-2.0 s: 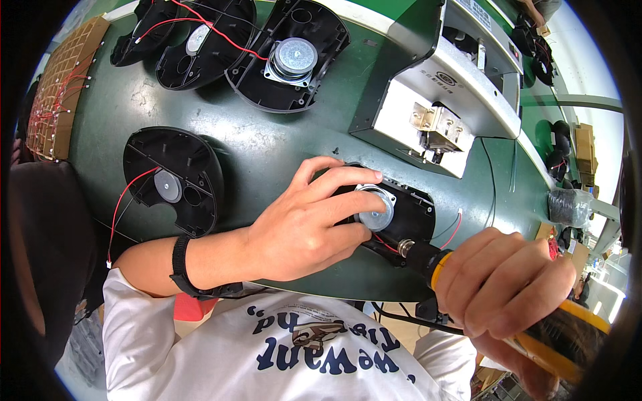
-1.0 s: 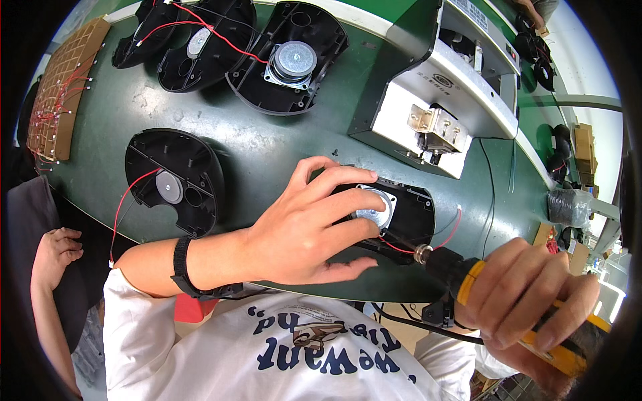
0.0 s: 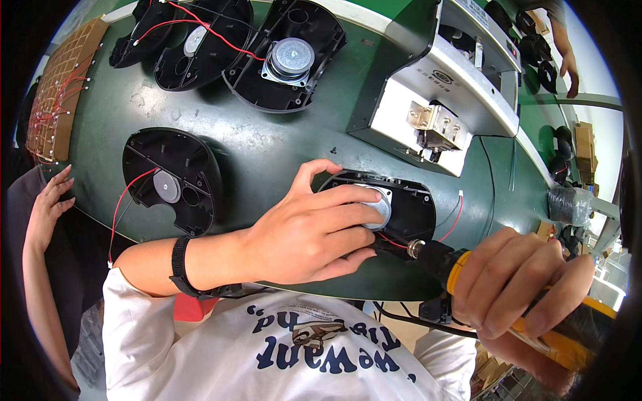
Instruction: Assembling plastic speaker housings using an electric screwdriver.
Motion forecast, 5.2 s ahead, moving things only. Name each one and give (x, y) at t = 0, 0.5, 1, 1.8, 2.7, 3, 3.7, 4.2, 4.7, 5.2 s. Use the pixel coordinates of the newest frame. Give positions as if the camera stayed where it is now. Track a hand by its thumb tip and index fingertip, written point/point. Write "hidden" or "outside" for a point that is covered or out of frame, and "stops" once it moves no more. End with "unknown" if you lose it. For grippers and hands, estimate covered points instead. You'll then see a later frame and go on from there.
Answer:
yellow and black electric screwdriver: (512, 296) (542, 306) (579, 309) (550, 329) (543, 328) (542, 329) (557, 322) (557, 294) (555, 289) (551, 283)
left hand: (357, 251)/(360, 241) (365, 238)/(380, 231) (382, 223)/(387, 210) (392, 239)/(398, 225) (388, 246)/(397, 233) (386, 241)/(398, 235) (359, 265)/(382, 223) (355, 254)/(370, 241) (361, 253)/(374, 242) (360, 250)/(374, 237)

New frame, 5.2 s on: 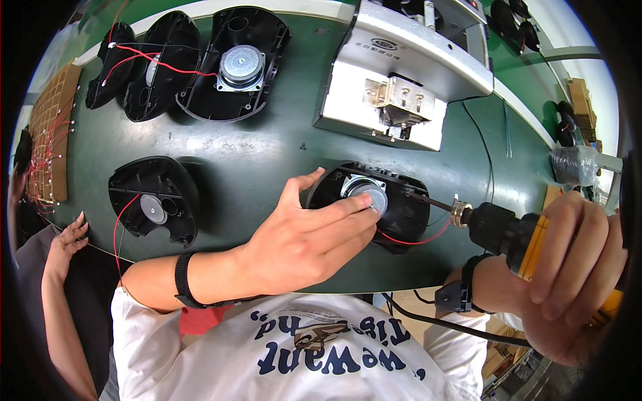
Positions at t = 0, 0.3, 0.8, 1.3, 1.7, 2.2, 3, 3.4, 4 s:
yellow and black electric screwdriver: (557, 261) (534, 257) (536, 256) (526, 260) (522, 259) (511, 261) (509, 256) (510, 256) (518, 249)
left hand: (345, 244)/(358, 229) (349, 246)/(361, 231) (344, 250)/(363, 232) (337, 252)/(357, 232) (340, 256)/(358, 231) (344, 253)/(359, 231) (339, 251)/(357, 231) (340, 252)/(357, 231) (346, 246)/(348, 242)

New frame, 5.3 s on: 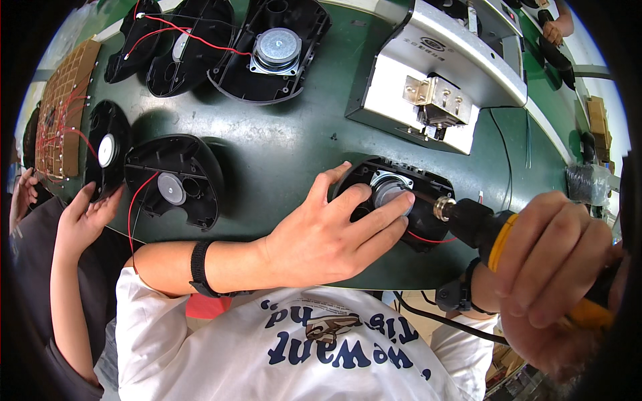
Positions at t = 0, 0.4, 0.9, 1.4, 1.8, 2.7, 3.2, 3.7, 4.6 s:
yellow and black electric screwdriver: (530, 259) (513, 254) (548, 257) (581, 312) (583, 334) (586, 342) (577, 336) (578, 336) (594, 323)
black plastic speaker housing with silver driver: (393, 203) (396, 202) (395, 201) (405, 198) (398, 198) (403, 205) (410, 212) (410, 212) (404, 198)
left hand: (369, 241)/(389, 222) (373, 243)/(392, 220) (373, 241)/(391, 224) (374, 185)/(375, 162) (377, 170)/(376, 158) (375, 177)/(379, 172) (401, 176)/(404, 167) (398, 176)/(412, 170) (388, 245)/(405, 219)
right hand: (547, 347)/(584, 269) (509, 378)/(595, 280) unknown

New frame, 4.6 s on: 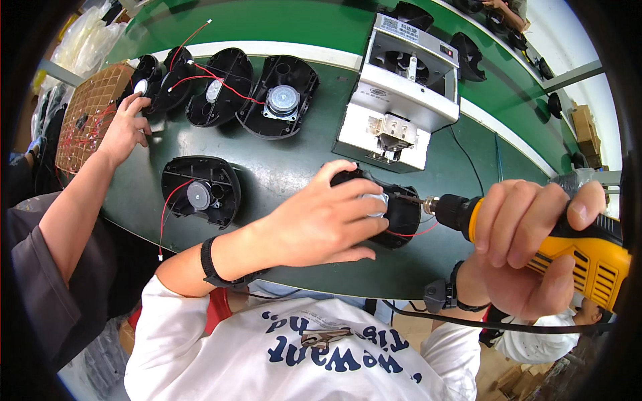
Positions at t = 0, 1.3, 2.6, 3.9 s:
yellow and black electric screwdriver: (527, 233) (418, 182) (411, 185) (469, 155)
right hand: (561, 286)/(580, 206) (444, 234)/(466, 158) (416, 205)/(430, 156) (536, 173)/(506, 113)

